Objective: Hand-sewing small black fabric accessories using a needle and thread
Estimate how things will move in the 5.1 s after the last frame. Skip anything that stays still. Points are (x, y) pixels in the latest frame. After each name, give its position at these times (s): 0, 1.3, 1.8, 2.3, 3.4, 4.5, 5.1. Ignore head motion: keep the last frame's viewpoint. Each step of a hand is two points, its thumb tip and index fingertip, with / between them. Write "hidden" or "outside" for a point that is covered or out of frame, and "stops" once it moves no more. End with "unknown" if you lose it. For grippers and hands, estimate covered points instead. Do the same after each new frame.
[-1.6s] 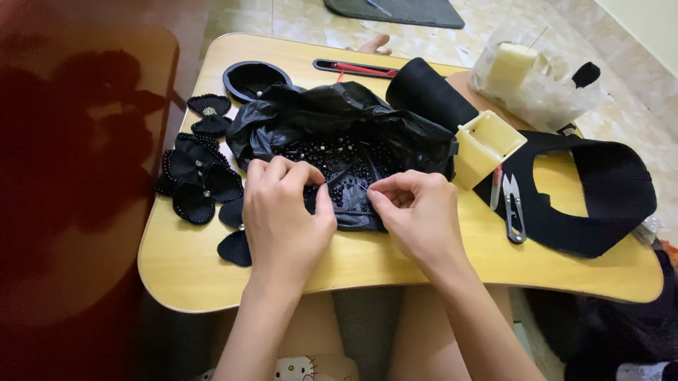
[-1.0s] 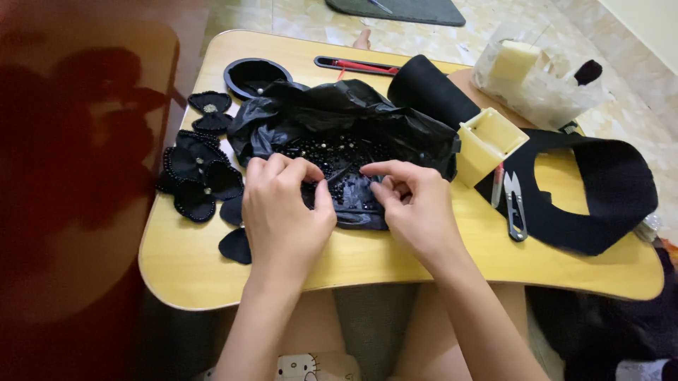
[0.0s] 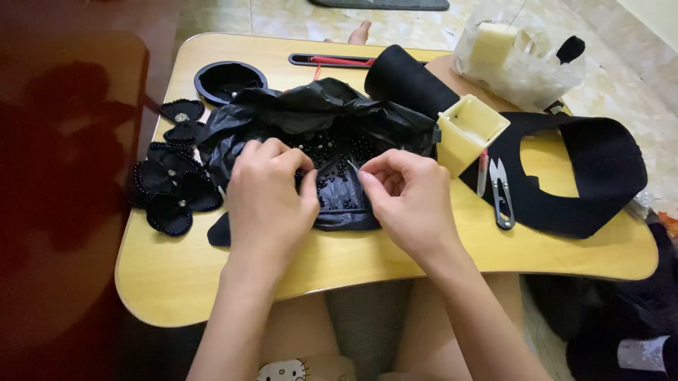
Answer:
sewing needle with thread: (354, 167) (338, 172) (339, 172) (339, 172) (335, 170) (318, 168) (319, 166)
right hand: (365, 178)/(360, 174) (355, 182)/(348, 176) (353, 183)/(346, 178) (352, 180)/(345, 175) (346, 179)/(331, 165) (330, 174)/(324, 170) (331, 172)/(327, 168)

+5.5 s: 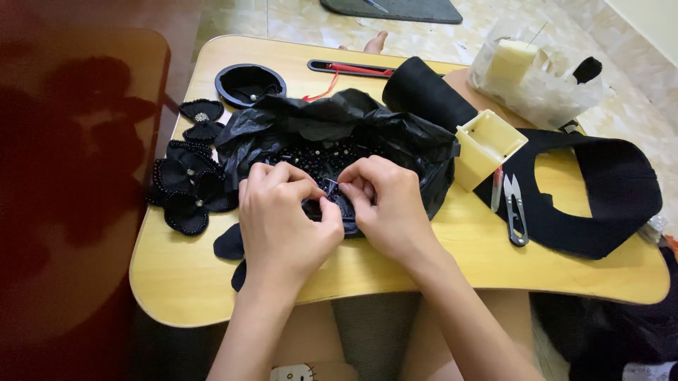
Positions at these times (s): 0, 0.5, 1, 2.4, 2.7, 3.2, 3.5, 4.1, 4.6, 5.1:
black fabric bow with rhinestone: (234, 254) (234, 254) (234, 254) (234, 254) (234, 254) (313, 313) (358, 347) (354, 320) (350, 317) (344, 290)
sewing needle with thread: (333, 181) (333, 177) (332, 179) (382, 231) (387, 258) (544, 312) (573, 374) hidden hidden outside
left hand: (324, 205)/(325, 199) (324, 206)/(325, 202) (325, 206)/(326, 203) (394, 249)/(404, 247) (402, 277)/(404, 289) outside outside outside outside outside
right hand: (345, 188)/(340, 186) (344, 184)/(340, 181) (343, 185)/(338, 182) (394, 252)/(386, 246) (397, 266)/(394, 245) (578, 317)/(540, 320) outside outside outside outside

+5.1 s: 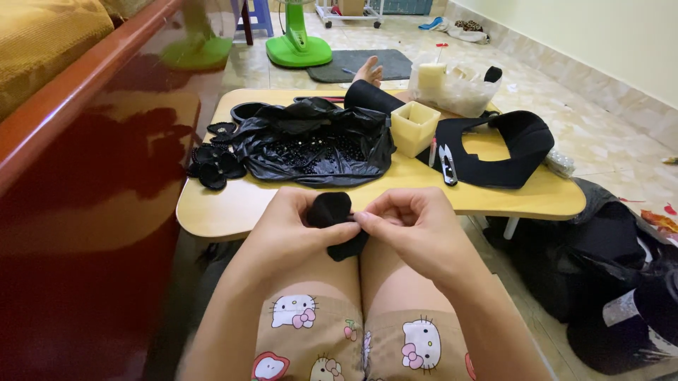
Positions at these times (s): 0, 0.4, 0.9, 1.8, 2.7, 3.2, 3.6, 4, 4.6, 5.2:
black fabric bow with rhinestone: (338, 223) (338, 207) (341, 191) (356, 204) (342, 201) (344, 209) (343, 208) (344, 207) (308, 194) (278, 189)
sewing needle with thread: (353, 215) (358, 201) (364, 196) (376, 189) (373, 194) (370, 202) (370, 199) (373, 197) (417, 192) (444, 164)
left hand: (353, 231)/(345, 229) (353, 213)/(342, 219) (351, 204)/(348, 190) (367, 221)/(352, 228) (355, 208)/(356, 199) (364, 214)/(363, 208) (365, 208)/(365, 206) (364, 205)/(365, 206) (327, 188)/(327, 190) (291, 182)/(294, 186)
right hand: (362, 222)/(361, 219) (371, 205)/(365, 197) (379, 205)/(370, 198) (380, 194)/(374, 189) (386, 199)/(379, 187) (381, 206)/(378, 201) (380, 207)/(379, 201) (382, 200)/(380, 196) (403, 195)/(400, 192) (439, 168)/(435, 169)

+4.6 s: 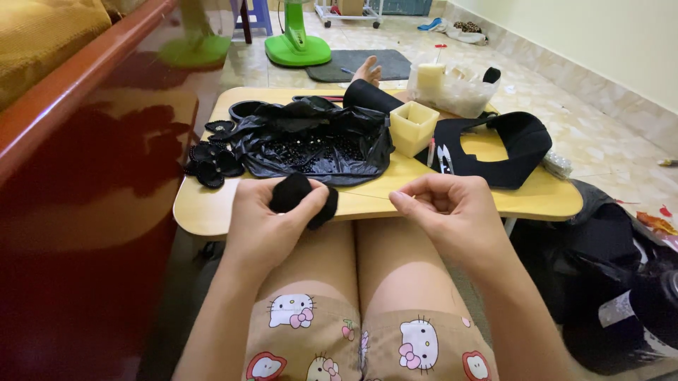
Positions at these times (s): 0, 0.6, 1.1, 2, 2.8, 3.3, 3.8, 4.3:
black fabric bow with rhinestone: (305, 201) (276, 197) (298, 205) (326, 204) (329, 203) (328, 203) (333, 203) (329, 207)
sewing needle with thread: (410, 198) (436, 170) (447, 174) (353, 201) (356, 200) (355, 199) (355, 199) (349, 200)
left hand: (323, 196)/(323, 197) (289, 190)/(292, 194) (313, 202)/(314, 200) (343, 196)/(347, 196) (347, 196)/(351, 200) (346, 195)/(350, 199) (347, 193)/(349, 196) (345, 200)/(348, 198)
right hand: (397, 201)/(394, 198) (431, 174)/(427, 176) (420, 172)/(425, 185) (367, 209)/(352, 199) (371, 210)/(355, 202) (373, 209)/(354, 202) (365, 205)/(352, 204) (353, 198)/(346, 192)

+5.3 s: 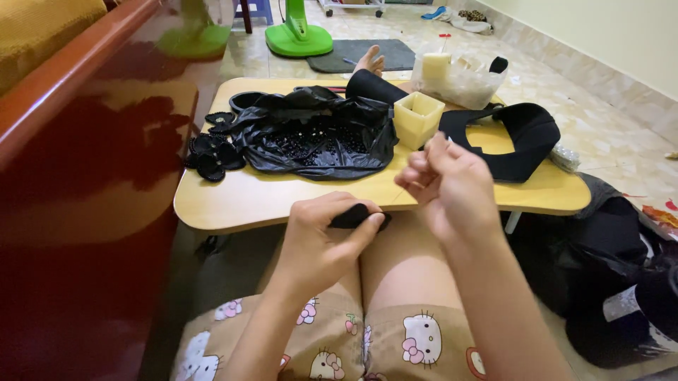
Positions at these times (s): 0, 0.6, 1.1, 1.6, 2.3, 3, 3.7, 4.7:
black fabric bow with rhinestone: (358, 218) (310, 204) (311, 210) (307, 214) (327, 170) (302, 168) (269, 167) (328, 183)
sewing needle with thread: (444, 139) (445, 141) (394, 174) (341, 208) (354, 178) (363, 188) (432, 166) (360, 193)
left hand: (378, 218)/(382, 219) (325, 192)/(327, 192) (327, 204)/(325, 204) (324, 210)/(320, 211) (340, 183)/(339, 180) (317, 177)/(316, 186) (283, 174)/(285, 183) (337, 199)/(339, 206)
right hand: (439, 132)/(432, 152) (447, 137)/(431, 158) (394, 166)/(375, 156) (346, 203)/(344, 213) (358, 182)/(354, 177) (369, 185)/(363, 184) (434, 165)/(423, 170) (366, 190)/(363, 190)

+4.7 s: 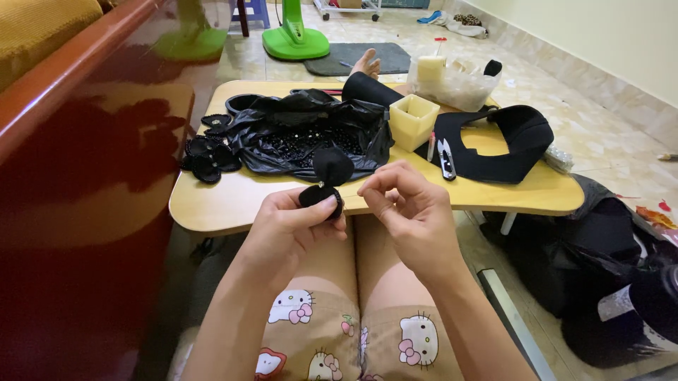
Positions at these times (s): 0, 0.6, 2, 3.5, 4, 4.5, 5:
black fabric bow with rhinestone: (323, 184) (324, 183) (325, 185) (320, 182) (331, 192) (310, 194) (313, 195)
sewing needle with thread: (355, 194) (354, 196) (346, 201) (339, 200) (342, 199) (377, 205) (450, 157)
left hand: (333, 200)/(334, 207) (333, 199)/(335, 206) (336, 201)/(336, 207) (331, 196)/(333, 204) (345, 205)/(340, 219) (310, 209)/(304, 216) (312, 213)/(310, 222)
right hand: (361, 190)/(358, 191) (358, 193)/(357, 195) (351, 198)/(351, 199) (324, 212)/(335, 186) (344, 197)/(332, 205) (372, 180)/(367, 190) (462, 152)/(450, 156)

